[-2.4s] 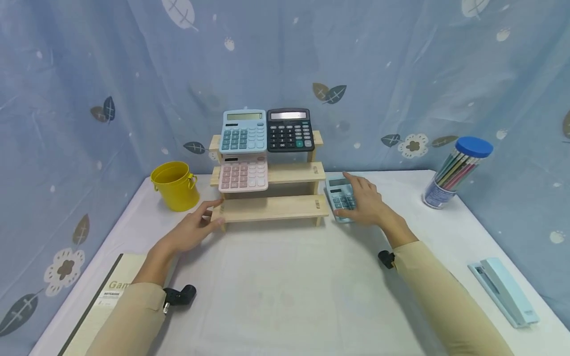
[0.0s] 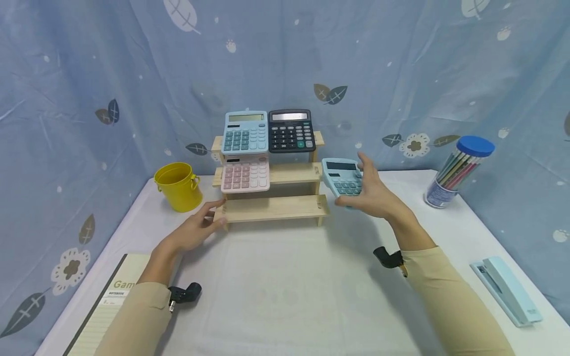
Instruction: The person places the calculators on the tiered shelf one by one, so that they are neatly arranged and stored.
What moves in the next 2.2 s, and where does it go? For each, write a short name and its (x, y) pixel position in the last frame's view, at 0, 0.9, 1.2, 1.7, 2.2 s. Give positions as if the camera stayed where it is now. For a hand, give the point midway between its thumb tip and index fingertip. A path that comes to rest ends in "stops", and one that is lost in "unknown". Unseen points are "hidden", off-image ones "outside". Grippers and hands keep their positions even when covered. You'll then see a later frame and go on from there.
light blue calculator: (346, 180) (307, 180) (300, 178) (292, 174) (289, 176)
right hand: (349, 175) (311, 176) (304, 174) (295, 168) (289, 174)

